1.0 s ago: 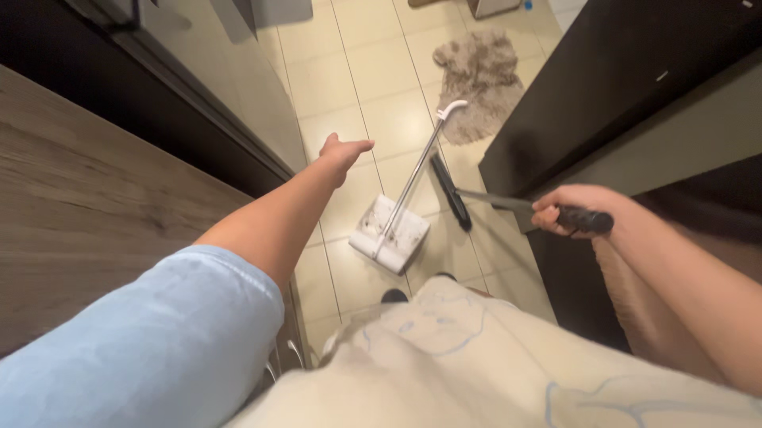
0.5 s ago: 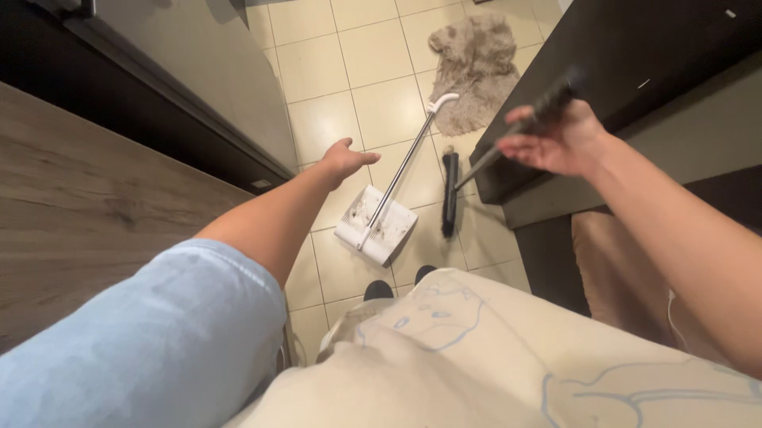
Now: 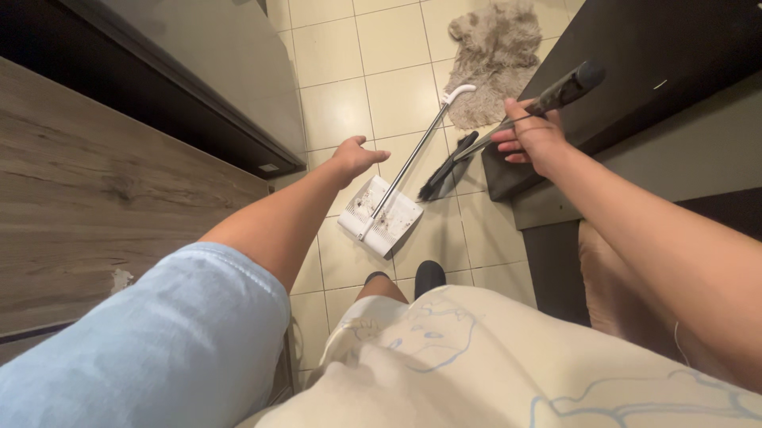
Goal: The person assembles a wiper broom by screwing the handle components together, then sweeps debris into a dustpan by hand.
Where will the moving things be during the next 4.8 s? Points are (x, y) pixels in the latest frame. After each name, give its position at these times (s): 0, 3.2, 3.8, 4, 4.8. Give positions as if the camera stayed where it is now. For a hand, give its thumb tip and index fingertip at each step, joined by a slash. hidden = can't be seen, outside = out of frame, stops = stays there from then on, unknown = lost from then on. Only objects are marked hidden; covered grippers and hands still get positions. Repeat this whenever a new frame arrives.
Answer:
black long-handled wiper broom: (491, 138) hidden (485, 170) (469, 168) (484, 191)
white long-handled dustpan: (381, 214) (383, 231) (372, 225) (368, 210) (351, 210)
left hand: (388, 156)/(361, 140) (395, 177)/(392, 178) (355, 199)/(354, 200) (339, 216)/(344, 201) (302, 196)/(303, 206)

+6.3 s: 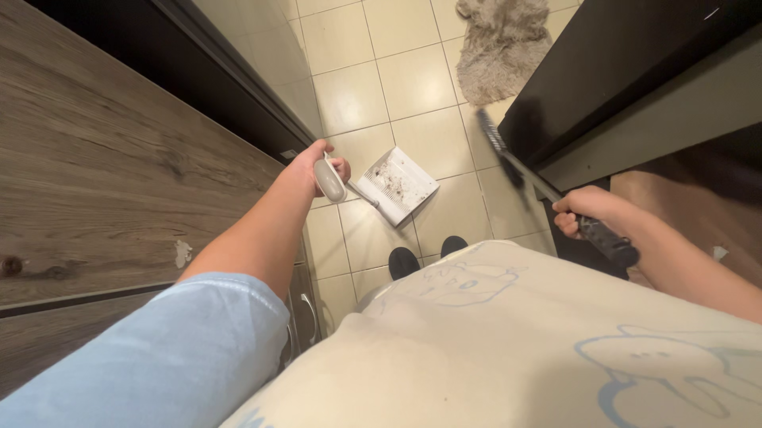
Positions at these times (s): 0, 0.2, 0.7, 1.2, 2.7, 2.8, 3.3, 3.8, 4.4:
black long-handled wiper broom: (545, 189) (540, 201) (510, 209) (544, 194) (497, 194) (492, 192) (502, 169) (516, 184) (502, 195)
left hand: (336, 147)/(337, 163) (339, 148)/(340, 164) (344, 148)/(346, 162) (342, 154)/(345, 172) (334, 167)/(335, 183) (338, 164)/(339, 180) (338, 161)/(343, 178) (338, 165)/(345, 182) (335, 168)/(338, 186)
right hand: (556, 208)/(565, 209) (546, 220)/(551, 220) (525, 225)/(530, 224) (555, 211)/(559, 214) (509, 206)/(511, 207) (508, 203)/(511, 204) (518, 176)/(522, 179) (526, 193)/(531, 192) (520, 199)/(527, 198)

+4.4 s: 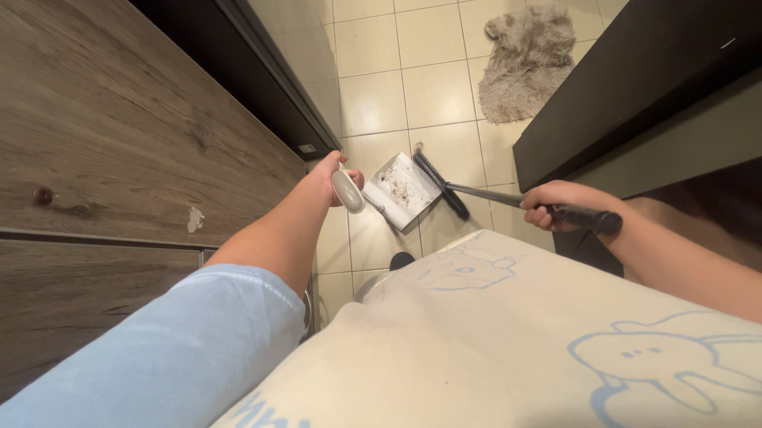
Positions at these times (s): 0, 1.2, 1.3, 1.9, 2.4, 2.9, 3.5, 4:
black long-handled wiper broom: (506, 200) (524, 180) (521, 185) (528, 175) (530, 178) (522, 195) (535, 186) (534, 200)
white long-handled dustpan: (400, 190) (411, 188) (411, 187) (410, 185) (411, 180) (411, 184) stops
left hand: (349, 157)/(350, 174) (363, 142)/(365, 157) stops
right hand: (523, 205)/(531, 205) (538, 189)/(544, 188) (533, 198)/(539, 196) (547, 182)/(541, 180) (537, 194)/(539, 194) (541, 209)/(532, 204) (553, 210)/(549, 200) (552, 217)/(544, 217)

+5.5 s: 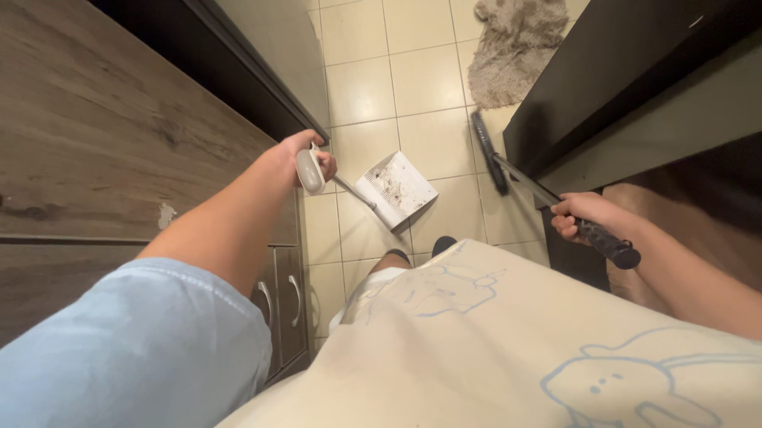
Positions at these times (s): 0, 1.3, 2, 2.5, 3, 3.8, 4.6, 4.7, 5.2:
black long-handled wiper broom: (544, 194) (524, 275) (519, 293) (536, 301) (547, 313) (579, 351) (515, 325) (520, 324) (532, 263)
white long-handled dustpan: (395, 190) (373, 236) (386, 259) (387, 261) (376, 266) (392, 262) (388, 263) (382, 265) (368, 277)
left hand: (325, 142)/(323, 158) (323, 181)/(323, 196) (326, 213)/(325, 229) (317, 215)/(316, 232) (309, 224)/(305, 242) (338, 209)/(333, 224) (327, 212)/(324, 226) (322, 215)/(319, 230) (298, 236)/(291, 252)
right hand: (555, 210)/(550, 204) (534, 304)/(529, 285) (535, 325)/(526, 305) (549, 325)/(543, 300) (556, 335)/(555, 329) (587, 382)/(601, 357) (534, 358)/(522, 327) (540, 352)/(529, 323) (542, 284)/(537, 270)

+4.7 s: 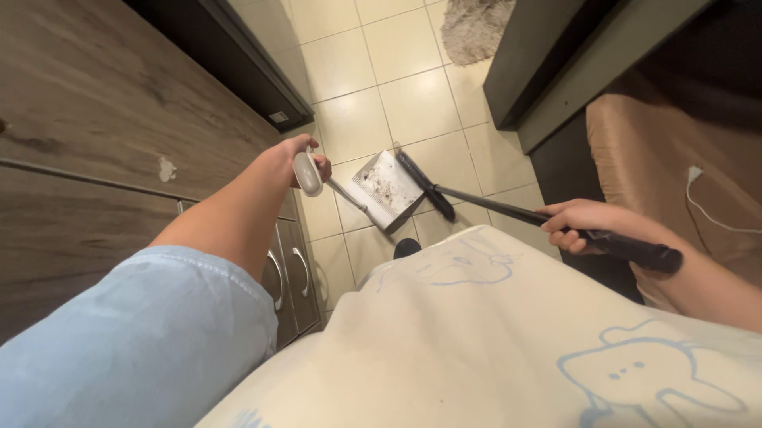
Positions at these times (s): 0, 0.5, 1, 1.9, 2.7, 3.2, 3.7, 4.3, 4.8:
black long-handled wiper broom: (526, 216) (529, 164) (496, 195) (482, 148) (456, 172) (449, 174) (442, 185) (428, 166) (418, 168)
white long-handled dustpan: (386, 190) (373, 203) (370, 205) (351, 228) (348, 234) (345, 236) (344, 234) (340, 241) (344, 252)
left hand: (320, 146)/(319, 162) (299, 170)/(294, 186) (301, 167)/(304, 180) (264, 224)/(268, 236) (263, 230)/(267, 242) (267, 224)/(272, 233) (268, 221)/(276, 228) (296, 217)/(295, 210) (328, 233)/(320, 233)
right hand: (550, 233)/(534, 218) (542, 179)/(535, 173) (528, 205)/(511, 192) (495, 155)/(496, 152) (475, 181)/(461, 176) (462, 180)/(464, 178) (459, 195)/(449, 187) (435, 149)/(425, 158) (424, 132)/(412, 146)

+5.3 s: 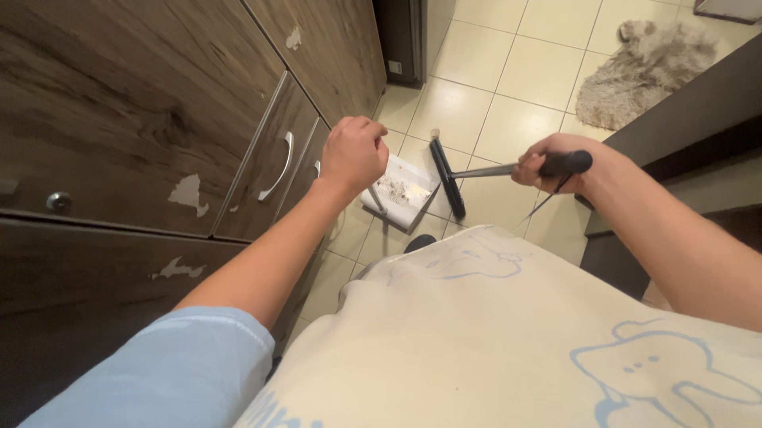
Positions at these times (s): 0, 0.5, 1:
black long-handled wiper broom: (502, 170) (515, 180) (504, 205)
white long-handled dustpan: (398, 194) (407, 206) (383, 204)
left hand: (378, 141)/(382, 136) (384, 147)/(398, 111) (356, 139)/(379, 120)
right hand: (526, 156)/(523, 167) (536, 161)/(533, 175) (530, 207)/(516, 212)

